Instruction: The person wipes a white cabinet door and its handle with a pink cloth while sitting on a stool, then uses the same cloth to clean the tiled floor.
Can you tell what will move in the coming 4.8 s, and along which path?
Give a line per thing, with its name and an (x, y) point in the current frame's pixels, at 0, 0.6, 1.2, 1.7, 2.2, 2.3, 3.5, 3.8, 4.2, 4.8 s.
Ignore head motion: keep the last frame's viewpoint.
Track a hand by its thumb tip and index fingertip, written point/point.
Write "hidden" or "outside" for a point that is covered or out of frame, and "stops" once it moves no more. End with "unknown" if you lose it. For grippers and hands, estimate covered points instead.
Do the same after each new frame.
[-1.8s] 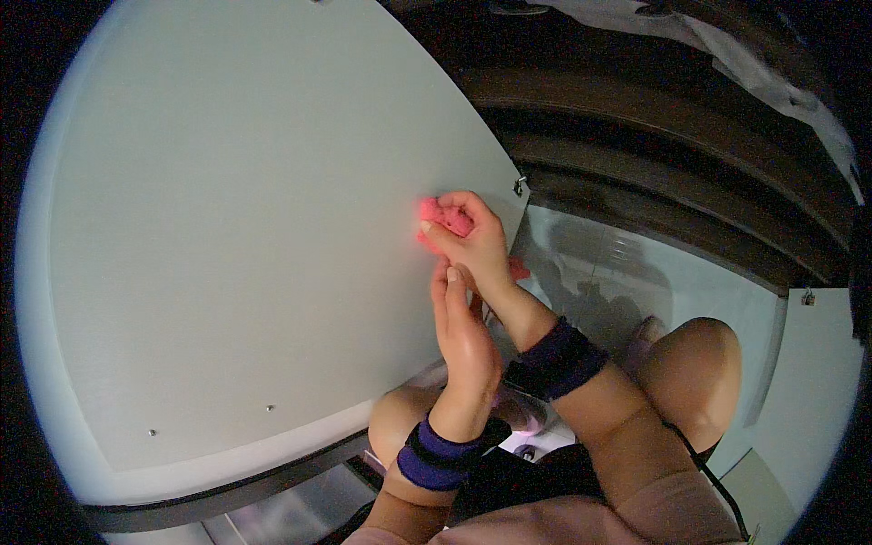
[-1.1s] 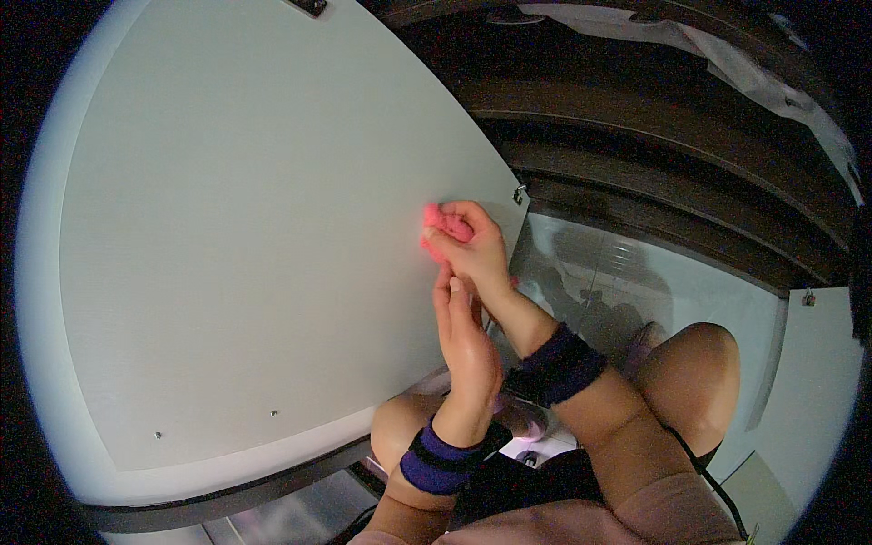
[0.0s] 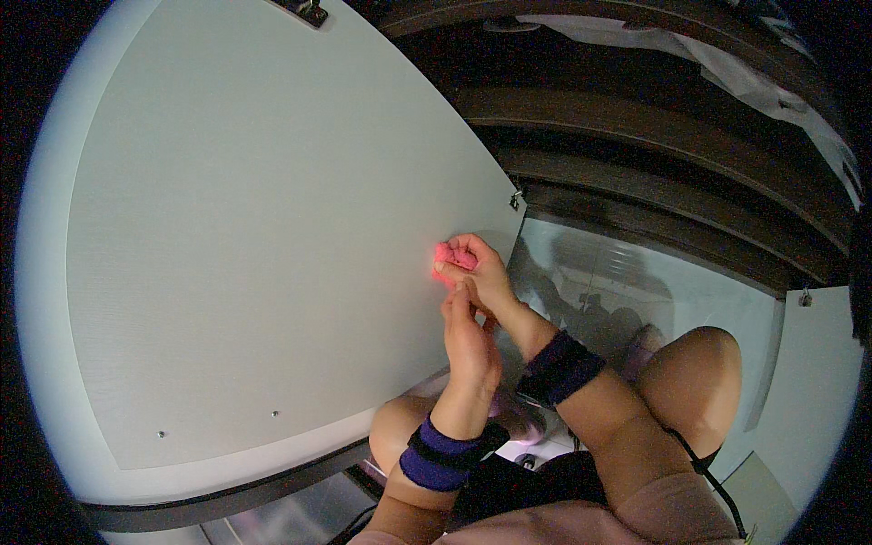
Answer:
pink cloth: (454, 260) (444, 257) (439, 253) (461, 258) (471, 276) (478, 288) (440, 256) (441, 265) (421, 269) (432, 268)
left hand: (454, 288)/(469, 282) (453, 288)/(459, 286) (451, 284)/(454, 282) (463, 279)/(471, 283) (470, 302)/(470, 298) (463, 318)/(465, 313) (430, 295)/(426, 273) (434, 297)/(426, 276) (422, 307)/(413, 283) (432, 308)/(418, 282)
right hand: (433, 270)/(446, 250) (427, 267)/(438, 246) (422, 264)/(435, 243) (444, 263)/(453, 246) (460, 253)/(468, 234) (465, 258)/(472, 240) (430, 255)/(438, 245) (427, 262)/(433, 255) (413, 270)/(420, 263) (424, 267)/(429, 261)

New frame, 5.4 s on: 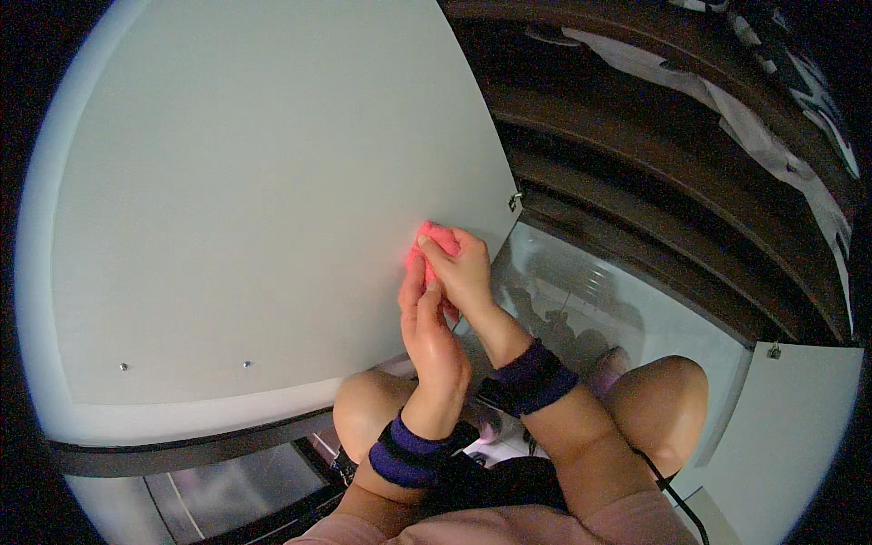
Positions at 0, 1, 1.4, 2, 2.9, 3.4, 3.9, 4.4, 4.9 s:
pink cloth: (433, 247) (436, 253) (433, 252) (437, 253) (433, 252) (444, 279) (458, 293) (447, 307) (422, 243)
left hand: (434, 288)/(422, 260) (429, 286)/(421, 263) (430, 284)/(418, 259) (434, 285)/(423, 261) (432, 287)/(415, 259) (424, 287)/(425, 268) (425, 289)/(416, 283) (411, 285)/(408, 287) (426, 280)/(418, 263)
right hand: (425, 244)/(430, 245) (426, 245)/(427, 250) (422, 246)/(424, 249) (427, 246)/(427, 250) (418, 240)/(421, 243) (432, 261)/(433, 254) (462, 271)/(460, 262) (435, 301)/(439, 294) (416, 240)/(423, 240)

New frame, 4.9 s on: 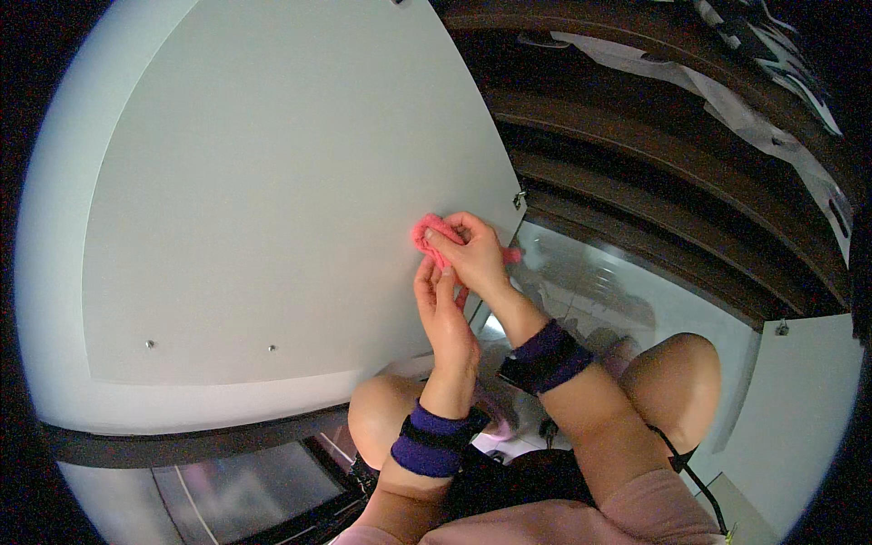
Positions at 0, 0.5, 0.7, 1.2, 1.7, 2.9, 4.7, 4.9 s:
pink cloth: (437, 240) (450, 252) (437, 241) (442, 251) (433, 232) (447, 240) (498, 143) (504, 142)
left hand: (445, 272)/(435, 258) (454, 276)/(442, 263) (448, 271)/(432, 256) (445, 275)/(436, 261) (448, 270)/(436, 247) (458, 270)/(443, 247) (512, 183)/(502, 162) (523, 185)/(511, 163)
right hand: (432, 237)/(439, 237) (437, 242)/(448, 248) (432, 232)/(442, 241) (436, 244)/(446, 253) (431, 223)/(447, 241) (442, 227)/(447, 244) (499, 154)/(499, 154) (506, 164)/(504, 160)

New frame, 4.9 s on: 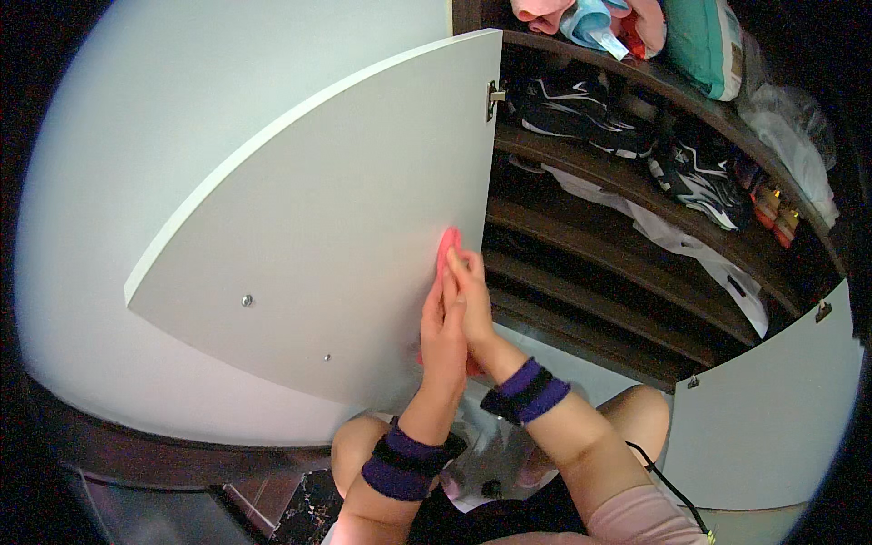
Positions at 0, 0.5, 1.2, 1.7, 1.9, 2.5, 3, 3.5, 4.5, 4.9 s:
pink cloth: (448, 253) (435, 275) (453, 261) (442, 279) (456, 274) (435, 301) (404, 325) (358, 330) (392, 313) (401, 327)
left hand: (463, 294)/(453, 273) (448, 308)/(439, 288) (467, 314)/(458, 290) (460, 316)/(454, 296) (458, 312)/(456, 292) (441, 334)/(434, 320) (402, 345)/(409, 337) (351, 353)/(372, 351) (381, 345)/(395, 334) (389, 346)/(406, 336)
right hand: (448, 273)/(444, 270) (442, 283)/(440, 292) (456, 286)/(451, 280) (453, 290)/(451, 280) (451, 277)/(455, 267) (430, 306)/(437, 304) (395, 319)/(404, 313) (349, 330)/(359, 321) (384, 317)/(393, 309) (391, 328)/(399, 322)

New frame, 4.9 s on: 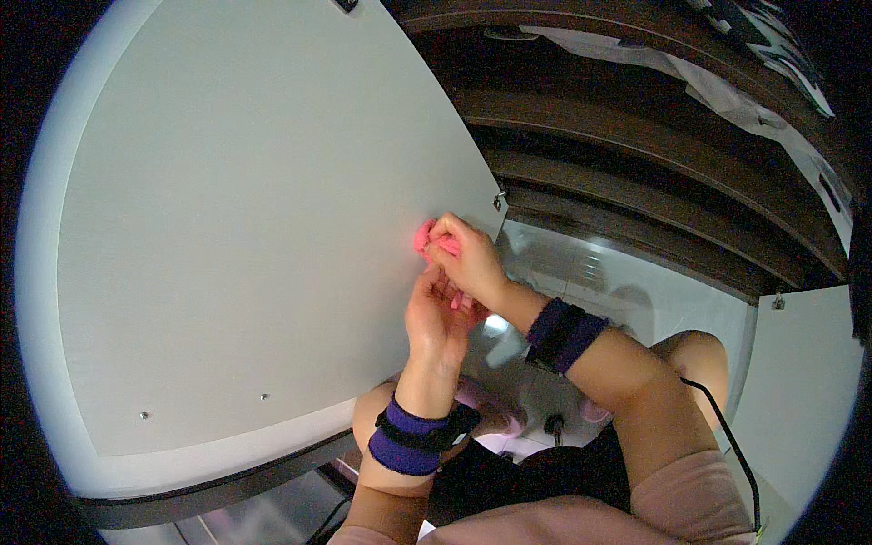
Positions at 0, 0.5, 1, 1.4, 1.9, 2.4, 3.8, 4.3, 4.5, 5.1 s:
pink cloth: (437, 244) (428, 249) (452, 239) (445, 252) (448, 254) (460, 263) (467, 244) (468, 246) (428, 307) (431, 280)
left hand: (426, 268)/(444, 253) (426, 273)/(441, 260) (430, 270)/(445, 256) (439, 271)/(455, 258) (443, 273)/(461, 261) (453, 279)/(468, 268) (435, 328)/(432, 282) (415, 385)/(404, 353) (406, 387)/(384, 350) (421, 367)/(371, 334)
right hand: (427, 248)/(434, 239) (421, 264)/(428, 253) (429, 258)/(436, 250) (436, 262)/(441, 258) (439, 264)/(448, 260) (447, 269)/(455, 265) (448, 194)/(452, 185) (410, 263)/(438, 219) (390, 331)/(404, 286) (383, 312)/(389, 272)

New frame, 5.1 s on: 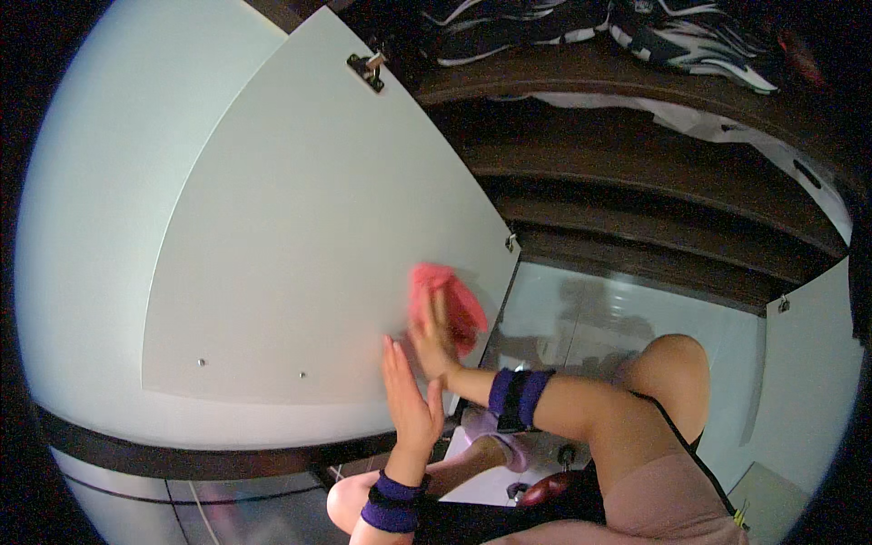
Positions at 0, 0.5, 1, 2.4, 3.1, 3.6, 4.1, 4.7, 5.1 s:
pink cloth: (446, 305) (411, 147) (495, 245) (455, 189) (451, 213) (474, 203) (507, 235) (521, 267) (547, 282)
left hand: (434, 377)/(393, 345) (406, 269)/(380, 233) (470, 305)/(457, 285) (449, 238)/(435, 222) (449, 240)/(420, 220) (456, 256)/(435, 231) (503, 286)/(491, 268) (501, 348)/(500, 340) (509, 363)/(518, 358)
right hand: (404, 332)/(410, 297) (362, 179)/(356, 137) (467, 246)/(480, 223) (427, 207)/(421, 183) (412, 226)/(404, 198) (432, 221)/(436, 189) (491, 248)/(500, 227) (488, 271)/(502, 244) (523, 281)/(536, 261)

